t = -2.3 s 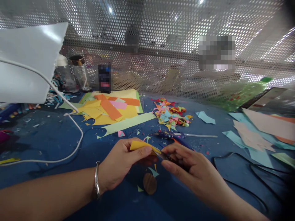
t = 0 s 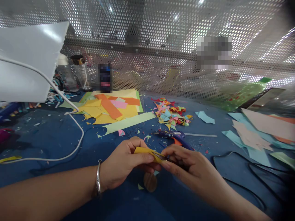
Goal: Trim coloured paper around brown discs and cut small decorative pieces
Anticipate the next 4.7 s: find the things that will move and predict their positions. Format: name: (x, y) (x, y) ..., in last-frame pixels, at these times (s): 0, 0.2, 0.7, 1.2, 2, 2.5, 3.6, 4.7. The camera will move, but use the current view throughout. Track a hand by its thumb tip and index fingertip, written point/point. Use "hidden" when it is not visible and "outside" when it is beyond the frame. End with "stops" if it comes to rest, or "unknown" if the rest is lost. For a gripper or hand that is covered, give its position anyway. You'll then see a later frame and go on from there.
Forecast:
yellow paper strip: (148, 152) (148, 152) (149, 155) (149, 158) (152, 154) (153, 156) (155, 160) (159, 164)
left hand: (160, 158)/(147, 158) (160, 158)/(147, 157) (162, 162)/(149, 162) (162, 168)/(150, 165) (160, 158)/(152, 157) (161, 159)/(152, 161) (162, 161)/(152, 165) (160, 160)/(153, 162)

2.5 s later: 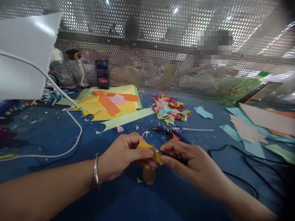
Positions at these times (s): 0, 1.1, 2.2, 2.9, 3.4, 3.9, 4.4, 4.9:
yellow paper strip: (150, 150) (152, 154) (157, 158) (157, 159) (158, 161) (157, 163) (158, 165) (159, 165)
left hand: (158, 153)/(150, 155) (159, 155)/(150, 159) (157, 154)/(151, 156) (160, 156)/(152, 159) (163, 158)/(153, 162) (163, 160)/(154, 163) (163, 162)/(155, 167) (163, 162)/(154, 168)

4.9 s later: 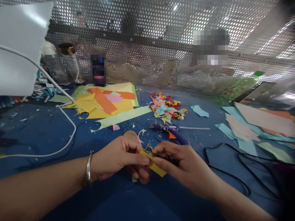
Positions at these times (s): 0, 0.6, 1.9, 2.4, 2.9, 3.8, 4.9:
yellow paper strip: (153, 165) (149, 163) (124, 179) (124, 179) hidden hidden hidden
dark thread snips: (165, 158) (163, 154) (163, 157) (165, 156) (165, 160) (171, 171) (171, 171)
thin yellow paper sliver: (149, 147) (151, 155) hidden hidden hidden (161, 142) (162, 136)
left hand: (157, 161)/(149, 168) (152, 157)/(146, 163) (147, 135)/(148, 134) (153, 137)/(151, 137) (159, 142)/(156, 143) (153, 143)/(156, 135) (159, 149)/(160, 149)
right hand: (153, 159)/(154, 163) (152, 154)/(154, 159) (159, 161)/(163, 158) (160, 161)/(166, 159) (159, 164)/(164, 160) (174, 148)/(171, 152) (170, 143)/(169, 147)

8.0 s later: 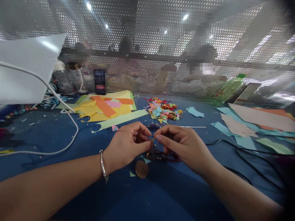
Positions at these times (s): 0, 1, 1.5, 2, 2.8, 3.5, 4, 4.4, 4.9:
thin yellow paper sliver: (153, 139) (149, 129) (148, 132) (151, 147) (146, 153) (147, 155) hidden hidden hidden
thin blue quilling tool: hidden hidden (160, 138) (158, 146) (156, 150) (158, 148) (158, 149) (157, 150) (156, 148)
left hand: (154, 146)/(150, 139) (150, 136)/(148, 130) (151, 138)/(149, 134) (157, 141)/(153, 145) (152, 145)/(148, 148) (154, 142)/(154, 142) (151, 145)/(153, 142) (150, 146)/(156, 135) (152, 143)/(152, 136)
right hand: (154, 136)/(154, 140) (171, 146)/(170, 148) (163, 140)/(165, 143) (161, 147)/(161, 150) (160, 151)/(158, 153) (160, 148)/(158, 152) (158, 150)/(161, 156) (157, 151)/(161, 158) (157, 149)/(158, 154)

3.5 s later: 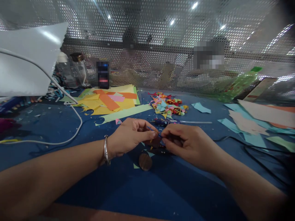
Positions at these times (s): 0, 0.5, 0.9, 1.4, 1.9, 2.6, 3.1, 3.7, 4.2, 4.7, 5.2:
thin yellow paper sliver: (152, 147) hidden hidden hidden hidden hidden hidden hidden hidden hidden (148, 132)
thin blue quilling tool: (163, 141) (163, 142) (162, 143) (160, 141) (159, 140) (160, 141) (158, 140) (158, 141) (159, 139) (161, 137) (161, 131)
left hand: (159, 135)/(160, 135) (156, 138)/(158, 134) (155, 139)/(162, 127) (157, 135)/(157, 128) (155, 138)/(151, 133) (153, 140)/(154, 130) (155, 140)/(154, 128) (155, 137)/(154, 128) (154, 135)/(154, 124) (147, 127)/(145, 118) (149, 132)/(148, 121)
right hand: (165, 141)/(163, 145) (163, 143)/(166, 149) (162, 144)/(167, 151) (162, 142)/(163, 147) (161, 141)/(160, 146) (163, 141)/(162, 147) (162, 142)/(161, 147) (162, 143)/(161, 147) (163, 140)/(162, 145) (164, 137)/(165, 143) (168, 135)/(168, 138)

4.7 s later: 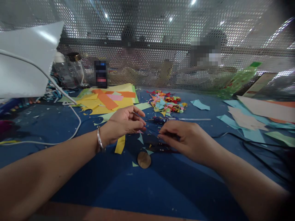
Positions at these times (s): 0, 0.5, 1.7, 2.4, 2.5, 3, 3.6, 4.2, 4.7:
thin yellow paper sliver: hidden (146, 130) (152, 133) (154, 133) (154, 134) (154, 133) (154, 133) (154, 132) (155, 130)
left hand: (145, 125)/(143, 117) (147, 130)/(146, 120) (154, 136)/(150, 120) (155, 134)/(150, 117) (155, 134)/(150, 117) (153, 135)/(154, 122) (155, 136)/(154, 125) (152, 133)/(152, 125) (154, 133)/(154, 129)
right hand: (161, 135)/(163, 140) (166, 133)/(167, 136) (158, 135)/(154, 136) (158, 135)/(156, 137) (158, 135)/(156, 137) (159, 135)/(157, 137) (159, 135)/(156, 137) (159, 133)/(156, 136) (159, 133)/(156, 134)

